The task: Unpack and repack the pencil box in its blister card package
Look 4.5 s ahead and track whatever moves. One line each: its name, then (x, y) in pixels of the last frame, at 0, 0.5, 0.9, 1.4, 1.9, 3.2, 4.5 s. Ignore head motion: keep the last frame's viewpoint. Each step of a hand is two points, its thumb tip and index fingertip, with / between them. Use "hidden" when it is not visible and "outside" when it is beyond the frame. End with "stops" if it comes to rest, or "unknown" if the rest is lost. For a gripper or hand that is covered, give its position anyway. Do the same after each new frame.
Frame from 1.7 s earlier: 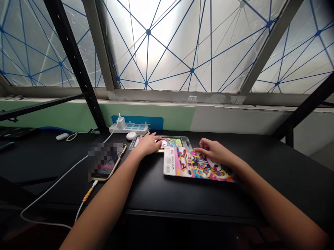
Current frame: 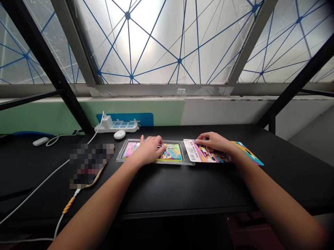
colorful printed backing card: (219, 152) (218, 154) (213, 157) (217, 159) (222, 157) (217, 155) (202, 158)
clear plastic blister tray: (154, 152) (154, 152) (155, 153) (155, 154) (155, 154) (156, 154) (166, 156)
green cartoon pencil box: (153, 151) (153, 152) (154, 152) (155, 153) (155, 153) (156, 154) (164, 157)
left hand: (166, 146)/(162, 147) (166, 146)/(162, 147) (167, 147)/(163, 148) (168, 148)/(164, 148) (168, 147)/(164, 148) (170, 149)/(166, 148) (174, 138)/(174, 138)
right hand: (194, 142)/(198, 144) (192, 145)/(196, 147) (187, 146)/(192, 150) (194, 148)/(199, 153) (199, 148)/(201, 151) (191, 146)/(193, 147) (178, 145)/(182, 148)

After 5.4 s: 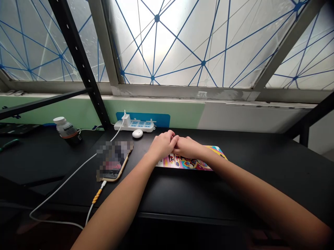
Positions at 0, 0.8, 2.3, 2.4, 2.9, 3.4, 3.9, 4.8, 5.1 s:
colorful printed backing card: (190, 158) (190, 146) (185, 140) (184, 143) (185, 147) (204, 150) (212, 152) (244, 132) (195, 179)
clear plastic blister tray: hidden (226, 142) (203, 150) (204, 152) (201, 154) (196, 150) (191, 148) (191, 141) (191, 141)
green cartoon pencil box: hidden (196, 143) (187, 145) (187, 148) (185, 148) (182, 149) (180, 149) (183, 142) (183, 142)
left hand: (178, 136)/(176, 138) (187, 145)/(184, 147) (183, 153)/(178, 142) (184, 154)/(176, 145) (188, 160)/(181, 138) (187, 160)/(179, 140) (183, 152)/(177, 139) (177, 144)/(174, 135) (177, 141)/(174, 134)
right hand: (167, 150)/(172, 150) (205, 150)/(209, 149) (197, 152)/(197, 145) (196, 155)/(196, 147) (186, 169)/(180, 147) (205, 155)/(202, 152) (199, 162)/(188, 148) (251, 140)/(237, 129) (181, 186)/(171, 173)

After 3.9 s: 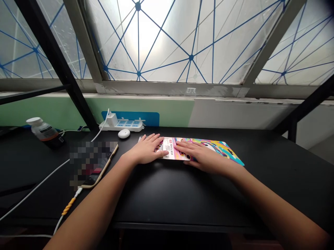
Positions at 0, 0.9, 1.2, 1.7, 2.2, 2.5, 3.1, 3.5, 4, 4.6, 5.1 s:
colorful printed backing card: (199, 151) (230, 129) (182, 180) (169, 167) (172, 181) stops
clear plastic blister tray: (169, 149) (167, 141) stops
green cartoon pencil box: (166, 149) (169, 141) (169, 141) (169, 141) (166, 140) (166, 140) (165, 141) (169, 166) (173, 170) stops
left hand: (168, 152)/(165, 138) (163, 144)/(161, 134) (163, 140)/(162, 133) (164, 141)/(164, 134) (159, 140)/(161, 137) (163, 142)/(162, 136) (157, 140)/(154, 129) (149, 168)/(156, 161) (149, 180)/(143, 154) (151, 181)/(137, 148) (147, 172)/(145, 165)
right hand: (185, 162)/(174, 147) (236, 138)/(221, 126) (164, 190)/(154, 175) (158, 177)/(147, 168) (168, 150)/(164, 149) (175, 146)/(174, 135) (175, 145)/(178, 134) (200, 172)/(188, 161) (197, 189)/(191, 164) (202, 155)/(200, 148) (200, 164)/(199, 157)

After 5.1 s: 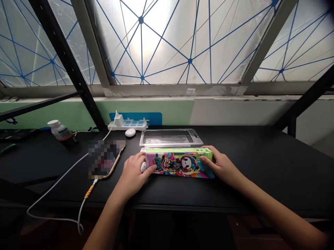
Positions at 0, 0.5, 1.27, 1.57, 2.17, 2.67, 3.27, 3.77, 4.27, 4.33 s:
colorful printed backing card: (175, 174) (175, 174) (175, 174) (175, 174) (175, 174) (175, 174) (175, 174) (175, 174) (175, 162) (175, 161)
green cartoon pencil box: (177, 162) (174, 159) (174, 159) (173, 161) (174, 161) (177, 160) (168, 132) (167, 137) (165, 135) (165, 135)
left hand: (153, 164)/(151, 159) (155, 165)/(149, 148) unknown
right hand: (200, 157)/(199, 151) (184, 154)/(185, 151) (168, 159)/(169, 156) (190, 198)/(178, 170) (202, 184)/(189, 156) (195, 173)/(190, 151) (178, 139)/(175, 128) (179, 139)/(173, 134) (164, 164)/(162, 152) (163, 167)/(161, 151)

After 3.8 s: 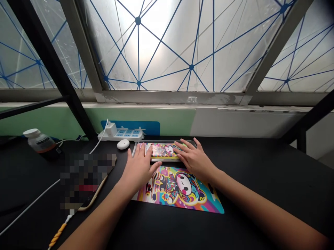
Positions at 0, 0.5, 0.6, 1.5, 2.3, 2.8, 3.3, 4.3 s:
colorful printed backing card: (176, 187) (173, 187) (173, 185) (216, 169) (217, 165) (220, 165) (215, 168) (188, 164)
clear plastic blister tray: (167, 153) (167, 153) (167, 153) (156, 156) (157, 158) (158, 158) (186, 163) (185, 166)
green cartoon pencil box: (164, 151) (162, 149) (162, 149) (154, 157) (155, 158) (156, 158) (179, 162) hidden
left hand: (160, 161)/(152, 146) (166, 146)/(161, 138) (165, 146)/(160, 138) (157, 150)/(160, 148) (166, 153)/(162, 144) (167, 153)/(162, 144) (165, 136)/(170, 137) (163, 141)/(165, 142)
right hand: (178, 155)/(171, 148) (159, 192)/(157, 173) (158, 195)/(157, 171) (199, 152)/(212, 159) (193, 154)/(198, 156) (192, 152)/(200, 155) (191, 154)/(197, 157) (163, 153)/(163, 149)

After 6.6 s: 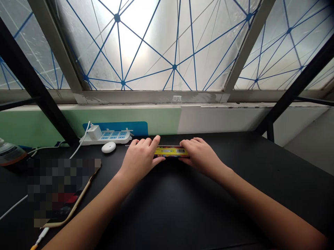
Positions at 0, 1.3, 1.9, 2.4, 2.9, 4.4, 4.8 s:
colorful printed backing card: (166, 146) (169, 156) (195, 156) (204, 156) (203, 154) (162, 184) (164, 183)
clear plastic blister tray: (166, 151) (167, 159) (162, 157) (155, 155) stops
green cartoon pencil box: (166, 151) hidden (158, 157) (154, 154) (153, 154) (155, 152) (155, 152)
left hand: (164, 158)/(159, 141) (169, 167)/(161, 146) (167, 164)/(160, 145) (157, 158)/(151, 144) (160, 157)/(158, 145) (157, 155)/(157, 146) (161, 158)/(158, 147)
right hand: (182, 156)/(181, 150) (174, 175)/(170, 155) (175, 166)/(172, 151) (179, 172)/(172, 151) (174, 163)/(166, 149) (138, 185)/(140, 186) (166, 150)/(168, 145)

